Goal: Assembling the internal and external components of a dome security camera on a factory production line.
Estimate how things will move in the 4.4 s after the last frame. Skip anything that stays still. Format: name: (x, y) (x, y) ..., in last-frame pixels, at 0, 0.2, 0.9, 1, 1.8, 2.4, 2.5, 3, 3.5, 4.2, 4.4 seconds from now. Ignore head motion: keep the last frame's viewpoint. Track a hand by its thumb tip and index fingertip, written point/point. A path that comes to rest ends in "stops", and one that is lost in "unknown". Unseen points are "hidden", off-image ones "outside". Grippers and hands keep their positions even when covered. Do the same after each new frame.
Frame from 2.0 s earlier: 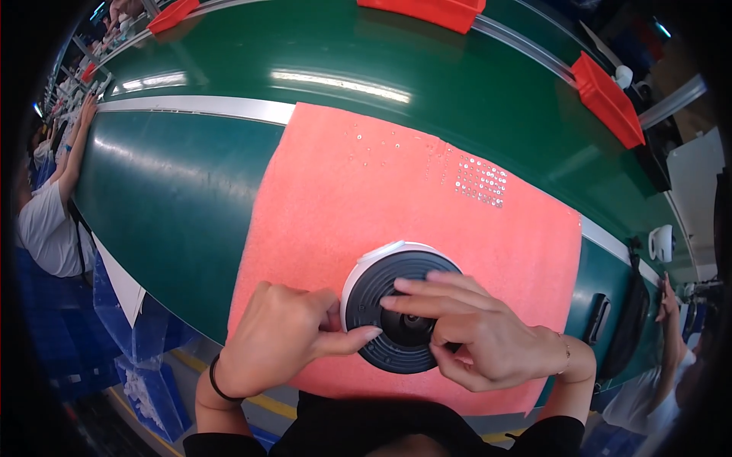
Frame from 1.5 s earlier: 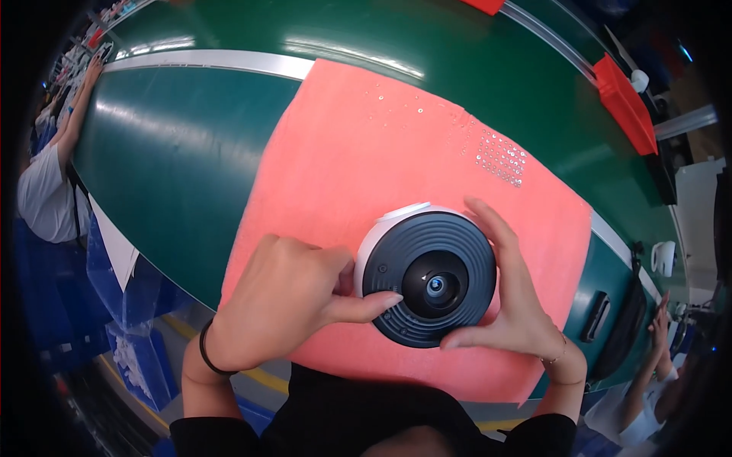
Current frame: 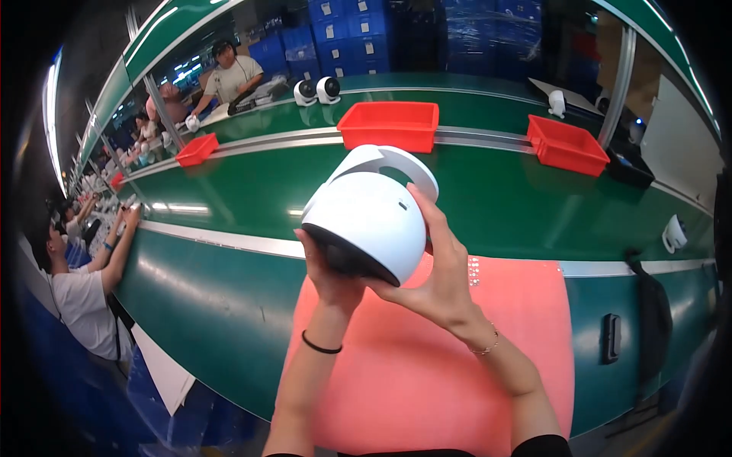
white dome camera body with stand: (368, 208) (371, 204) (384, 201) (379, 201) (371, 198) (439, 199) (450, 196) (444, 215) (436, 249) (465, 324) (470, 326)
black camera front cover with white rim: (351, 251) (349, 250) (363, 231) (359, 230) (356, 235) (435, 246) (475, 234) (488, 221) (472, 239) (470, 286) (474, 289)
left hand: (297, 232)/(334, 203) (299, 215)/(339, 177) (360, 209)/(395, 187) (350, 209)/(384, 184) (319, 217)/(357, 186) (385, 251)/(390, 174) (372, 249)/(404, 175) (409, 238)/(429, 198) (452, 279)/(485, 222) (456, 348)/(459, 290) (460, 346)/(467, 290)
right hand: (373, 283)/(415, 189) (368, 272)/(422, 182) (396, 254)/(420, 179) (381, 255)/(412, 180) (391, 264)/(418, 229) (459, 247)/(478, 186) (523, 197)/(480, 184) (491, 190)/(455, 194) (477, 201)/(440, 208) (476, 345)/(484, 295) (477, 346)/(490, 292)

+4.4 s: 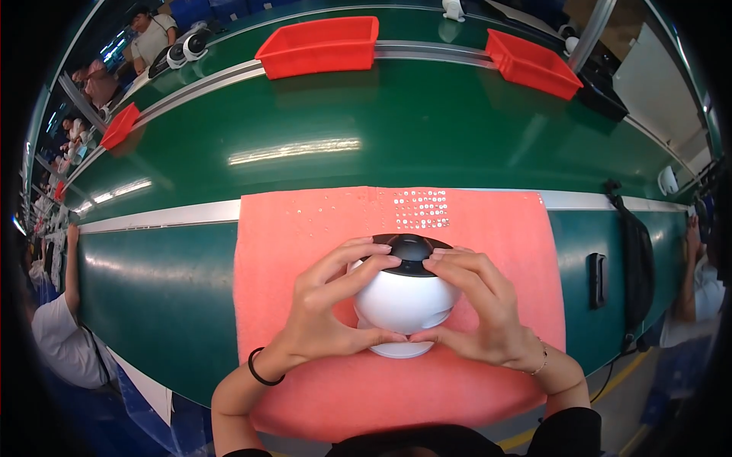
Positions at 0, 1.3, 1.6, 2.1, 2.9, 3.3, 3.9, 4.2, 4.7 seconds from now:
white dome camera body with stand: (405, 310) (415, 329) (408, 326) (397, 347) (399, 332) (409, 341) (410, 344) (410, 349) (411, 350)
black camera front cover with white rim: (408, 257) (432, 284) (437, 281) (444, 296) (415, 394) (359, 446) (407, 405) (413, 406) (461, 416)
left hand: (397, 331)/(396, 261) (434, 342)/(380, 268) (435, 344)/(366, 261) (426, 377)/(355, 322) (397, 400)/(403, 387) (394, 409)/(399, 396) (403, 388)/(410, 376) (413, 390)/(416, 385) (410, 400)/(415, 394)
right hand: (419, 333)/(429, 265) (455, 345)/(423, 225) (463, 345)/(422, 235) (472, 371)/(431, 240) (434, 402)/(396, 348) outside outside/(358, 452) (399, 451)/(375, 441) (477, 415)/(490, 379)

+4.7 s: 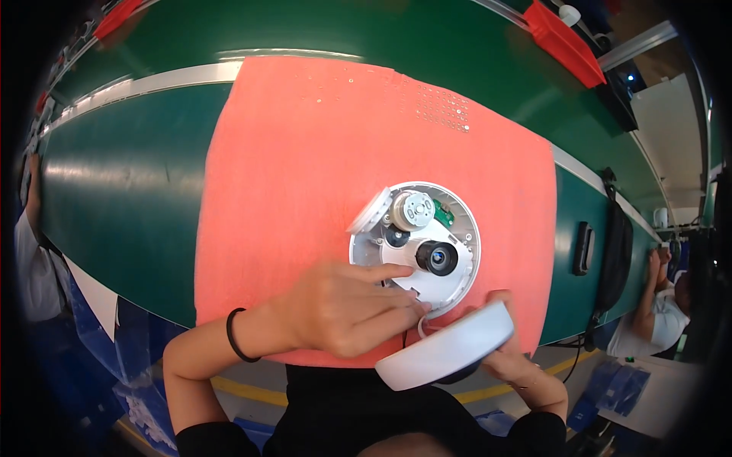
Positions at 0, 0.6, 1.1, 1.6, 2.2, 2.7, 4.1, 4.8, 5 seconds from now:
white dome camera body with stand: (416, 247) (405, 241) (403, 235) (386, 238) (385, 235) (391, 234) (415, 220) (389, 7) (380, 3)
black camera front cover with white rim: (446, 348) (460, 268) (447, 246) (419, 274) (412, 274) (409, 268) (437, 273) (340, 32) (330, 30)
left hand: (406, 312)/(414, 305) (377, 303)/(373, 301) (364, 313)/(364, 299) (335, 310)/(335, 289) (387, 339)/(332, 282) (380, 319)/(316, 292) (407, 308)/(373, 181) (272, 1)/(327, 4) outside
right hand: (464, 350)/(482, 309) (516, 272)/(475, 195) (490, 217)/(450, 177) (460, 251)/(432, 210) (451, 260)/(441, 210) (434, 213)/(444, 209) (439, 278)/(446, 188) (360, 109)/outside (356, 89)/outside

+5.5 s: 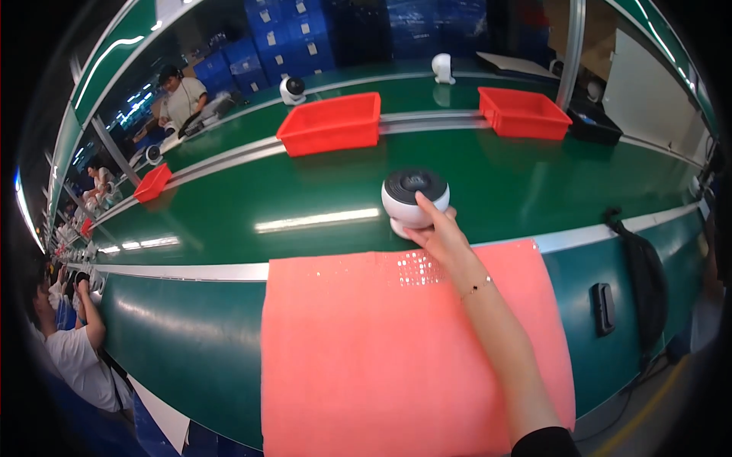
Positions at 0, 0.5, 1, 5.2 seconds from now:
white dome camera body with stand: (413, 208) (432, 199) (447, 196) (492, 200)
black camera front cover with white rim: (415, 187) (435, 181) (450, 177) (499, 189)
left hand: (271, 456)/(292, 452) outside outside (433, 338)/(430, 338)
right hand: (420, 193)/(429, 198) (447, 189)/(443, 195) (461, 186)/(456, 195) (651, 430)/(643, 425)

